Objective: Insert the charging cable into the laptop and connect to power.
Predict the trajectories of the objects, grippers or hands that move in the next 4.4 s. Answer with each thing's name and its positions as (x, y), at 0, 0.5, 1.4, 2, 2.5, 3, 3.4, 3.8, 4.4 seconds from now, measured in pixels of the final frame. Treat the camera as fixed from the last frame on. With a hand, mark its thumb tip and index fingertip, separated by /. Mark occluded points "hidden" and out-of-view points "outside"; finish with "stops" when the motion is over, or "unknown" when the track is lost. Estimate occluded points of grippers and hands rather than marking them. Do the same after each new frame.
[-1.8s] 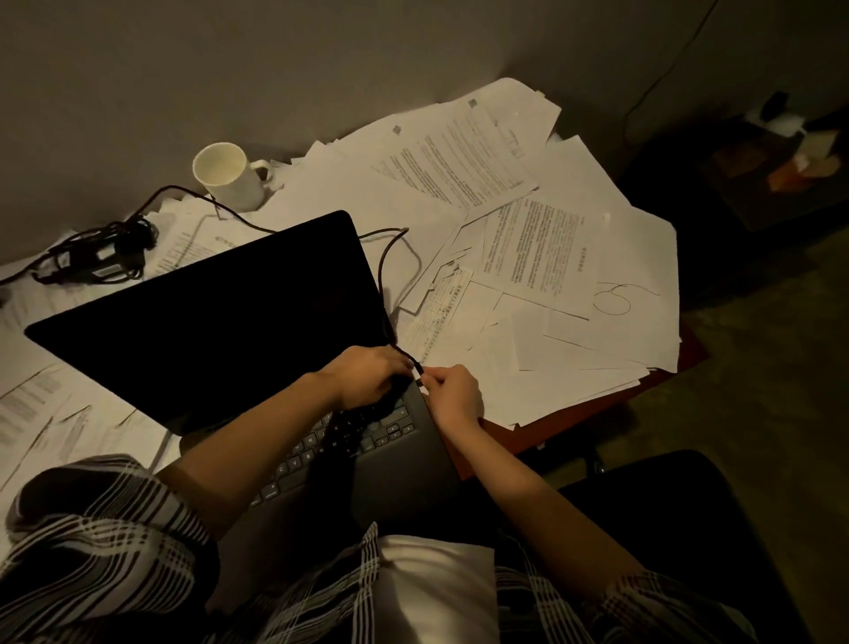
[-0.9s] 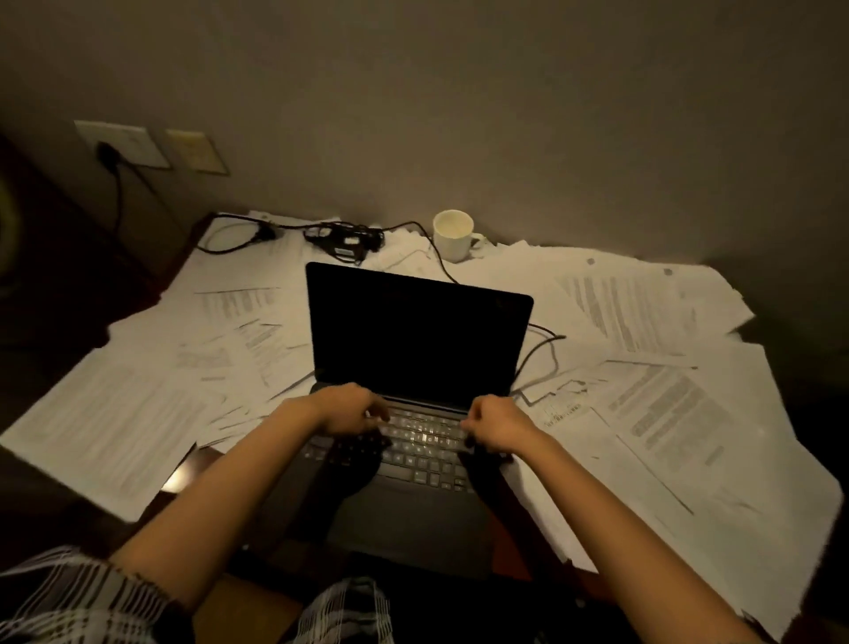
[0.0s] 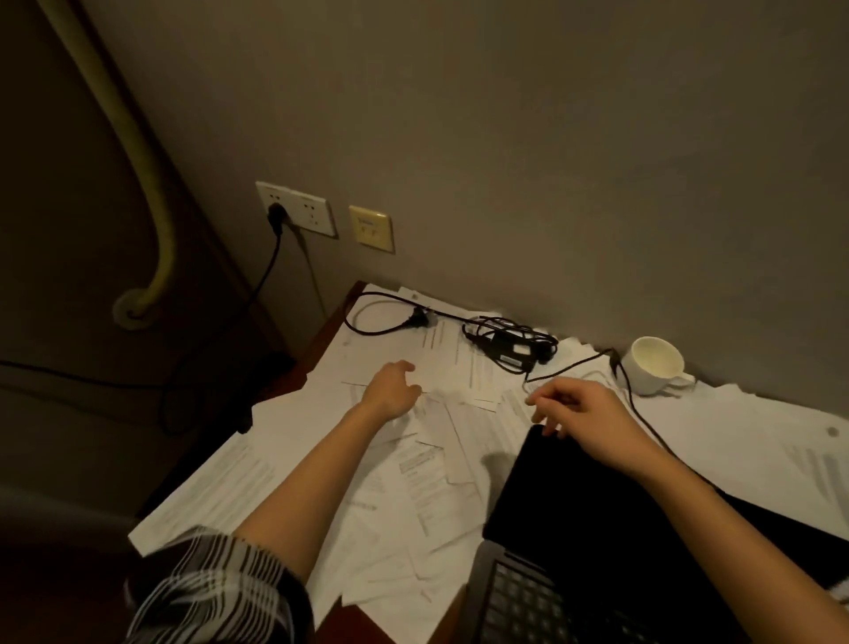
black power plug with cord: (418, 317) (418, 318) (337, 282) (299, 309) (282, 317) (290, 260) (315, 237) (309, 230) (307, 220)
stack of white printed papers: (212, 498) (212, 498) (212, 498) (296, 527) (324, 501) (329, 460) stops
left hand: (418, 385)/(411, 364) (398, 335)/(396, 325) (337, 295)/(342, 282) (210, 451)/(142, 455) (262, 418)/(206, 413) (272, 324)/(264, 317) (301, 264)/(314, 273) (295, 265)/(304, 276) (289, 249)/(295, 257)
right hand: (537, 402)/(525, 407) (413, 359)/(408, 361) (325, 296)/(335, 262) (285, 324)/(287, 310) (267, 319)/(282, 328) (284, 269)/(279, 270) (306, 243)/(302, 247) (304, 238)/(300, 239) (304, 225)/(299, 236)

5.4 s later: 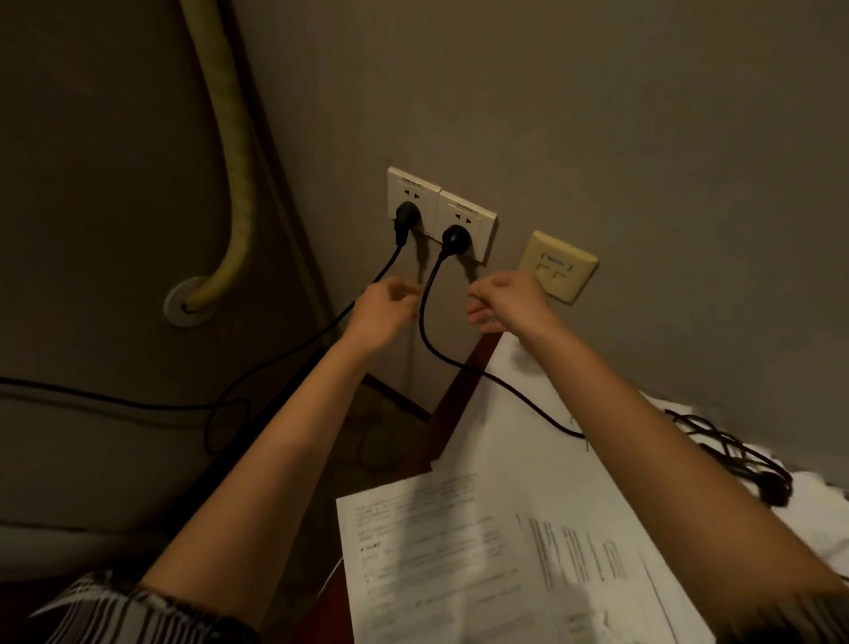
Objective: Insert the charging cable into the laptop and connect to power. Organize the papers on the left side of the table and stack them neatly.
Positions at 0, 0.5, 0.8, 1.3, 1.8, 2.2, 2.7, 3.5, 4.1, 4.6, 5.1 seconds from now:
stack of white printed papers: (431, 564) (431, 564) (431, 564) (431, 564) (415, 589) (412, 588) (513, 592) (372, 555) (356, 637) outside outside
left hand: (416, 295)/(422, 285) (401, 551)/(422, 538) outside outside outside outside outside outside outside outside outside
right hand: (474, 285)/(467, 291) (476, 567)/(470, 559) outside outside outside outside outside outside outside outside outside

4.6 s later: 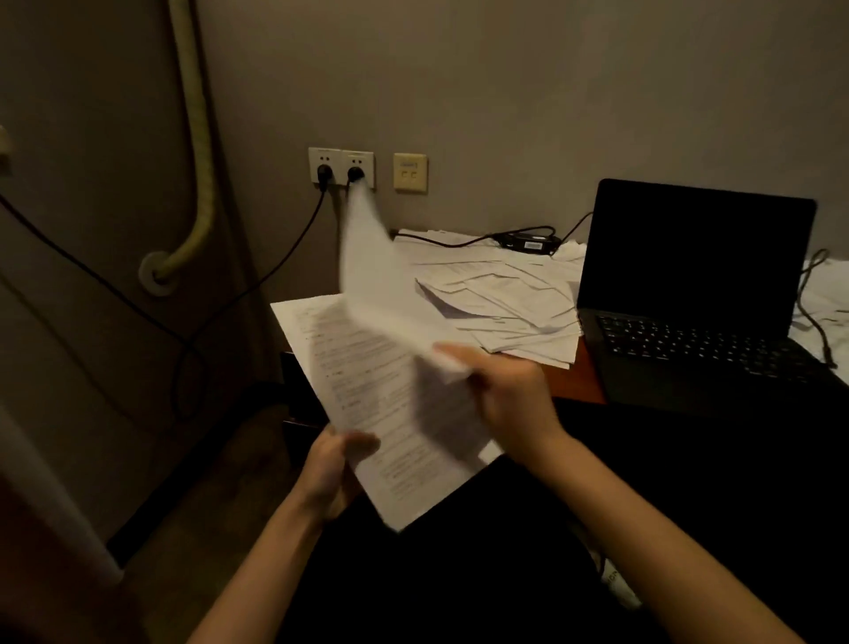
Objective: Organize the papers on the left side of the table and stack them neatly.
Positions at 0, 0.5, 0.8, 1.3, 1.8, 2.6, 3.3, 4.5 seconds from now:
stack of white printed papers: (391, 405) (405, 394) (390, 360) (386, 230) (382, 262) (315, 283) (306, 282) (415, 324)
paper sheet with round stamp: hidden hidden hidden hidden hidden (456, 260) (448, 260) (419, 276)
left hand: (382, 427)/(384, 402) (375, 415)/(371, 388) (365, 373)/(355, 350) (334, 256)/(324, 240) (353, 287)/(349, 282) (322, 287)/(301, 274) (320, 289)/(302, 276) (344, 275)/(374, 286)
right hand: (450, 371)/(431, 343) (424, 401)/(421, 387) (453, 344)/(448, 356) (450, 260)/(466, 239) (443, 270)/(440, 277) (409, 270)/(428, 250) (466, 280)/(453, 274) (468, 309)/(441, 297)

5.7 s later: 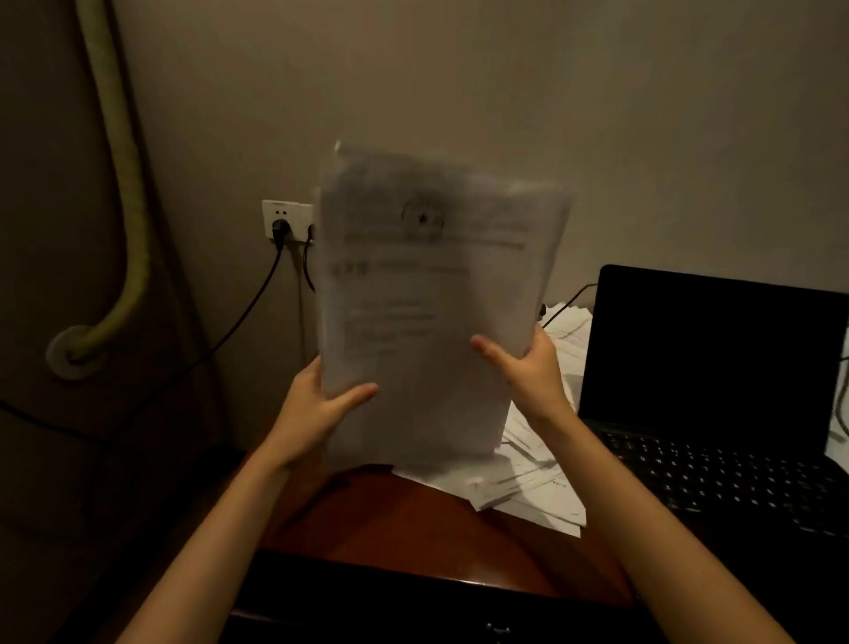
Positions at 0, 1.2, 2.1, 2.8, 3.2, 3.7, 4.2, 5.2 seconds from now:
stack of white printed papers: (427, 312) (346, 378) (338, 393) (369, 444) (365, 431) (394, 431) (410, 451) (412, 442)
paper sheet with round stamp: (427, 312) (346, 378) (338, 393) hidden hidden hidden hidden hidden
small bunch of printed sheets: hidden (497, 388) (430, 378) (372, 310) (370, 402) (393, 421) (453, 408) (432, 437)
left hand: (377, 380)/(364, 346) (325, 410)/(316, 390) (315, 429)/(288, 374) (326, 427)/(330, 389) (272, 388)/(327, 390) (328, 403)/(344, 402) (361, 452)/(347, 402) (324, 405)/(341, 400)
right hand: (473, 337)/(492, 310) (521, 421)/(515, 395) (462, 432)/(456, 383) (415, 378)/(403, 386) (443, 428)/(442, 439) (469, 446)/(474, 443) (521, 395)/(508, 386) (350, 557)/(378, 497)

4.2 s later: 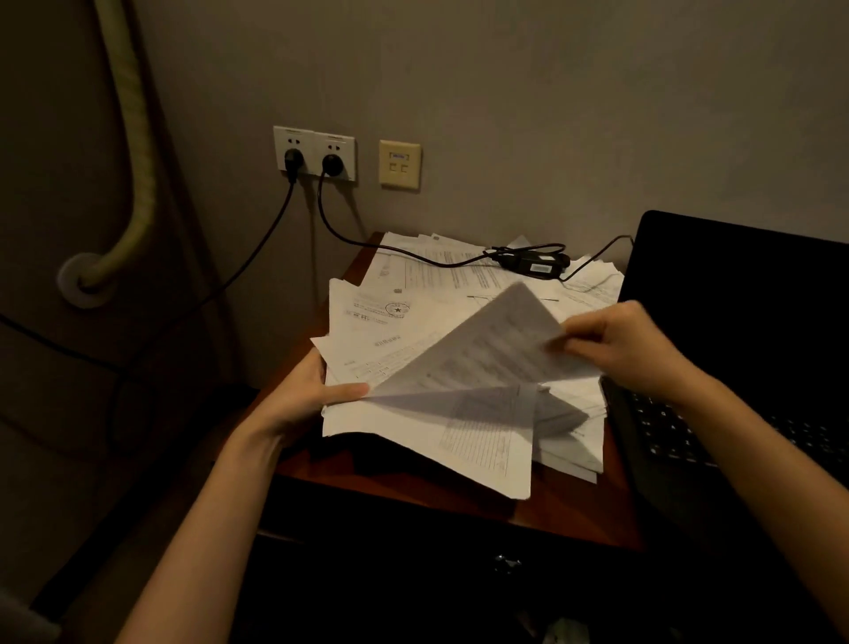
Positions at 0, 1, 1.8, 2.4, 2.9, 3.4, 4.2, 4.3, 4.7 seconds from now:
stack of white printed papers: (431, 392) (433, 383) (398, 373) (320, 403) (318, 408) (328, 420) (321, 420) stops
small bunch of printed sheets: (478, 352) (453, 380) (398, 366) (320, 401) (318, 405) (327, 419) hidden hidden hidden
printed sheet with title: hidden hidden hidden (445, 347) (432, 339) (397, 262) (316, 421) stops
left hand: (381, 391)/(368, 340) (344, 342)/(360, 339) (360, 351)/(363, 348) (261, 401)/(232, 367) (265, 409)/(228, 347) (261, 396)/(256, 369) (245, 409)/(251, 373) (255, 402)/(250, 373) (259, 411)/(259, 374)
right hand: (550, 342)/(537, 333) (371, 488)/(398, 434) (435, 442)/(420, 437) (440, 392)/(452, 334) (450, 337)/(462, 355) (410, 286)/(403, 289) (418, 369)/(428, 333) (408, 378)/(416, 346) (410, 371)/(421, 349)

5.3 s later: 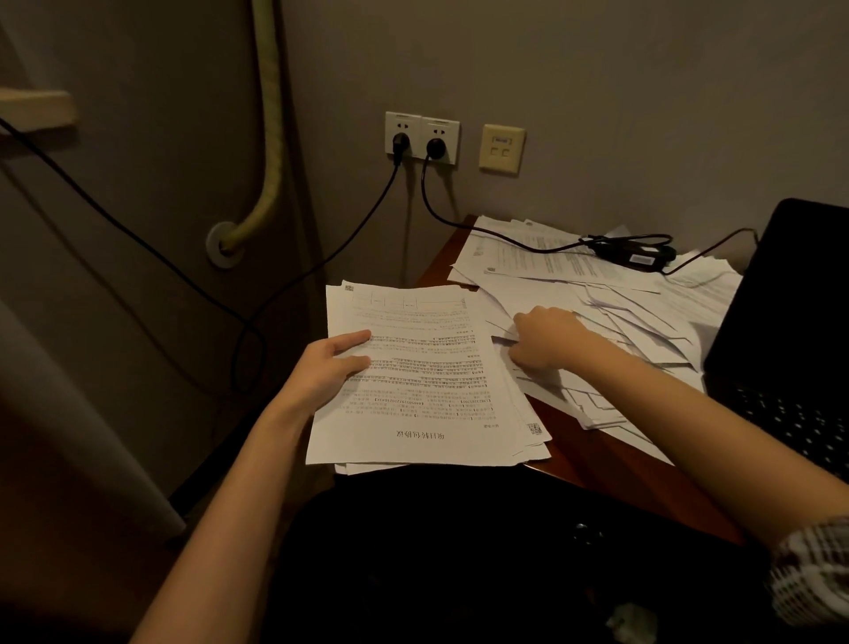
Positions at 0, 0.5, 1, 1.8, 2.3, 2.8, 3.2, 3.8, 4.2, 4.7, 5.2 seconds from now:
stack of white printed papers: (419, 378) (423, 378) (421, 381) (406, 367) (471, 165) (459, 249) (459, 237) (445, 237) (415, 249) (361, 258) (380, 260)
bunch of blank-backed white sheets: (547, 300) (542, 280) (501, 176) (406, 360) hidden hidden hidden hidden hidden hidden hidden
left hand: (368, 360)/(371, 332) (369, 361)/(371, 331) (347, 315)/(378, 335) (362, 350)/(360, 331) (405, 203)/(374, 162) (409, 220)/(392, 201) (402, 166)/(373, 143) (400, 320)/(395, 314) (389, 309)/(385, 304) (372, 307)/(367, 312) (384, 309)/(381, 308)
right hand: (512, 342)/(521, 328) (580, 302)/(576, 299) (573, 204)/(576, 193) (421, 434)/(416, 385) (545, 184)/(555, 158) (520, 247)/(531, 228) (510, 242)/(533, 213) (508, 310)/(508, 296) (541, 266)/(517, 282) (539, 322)/(521, 289) (512, 307)/(516, 294)

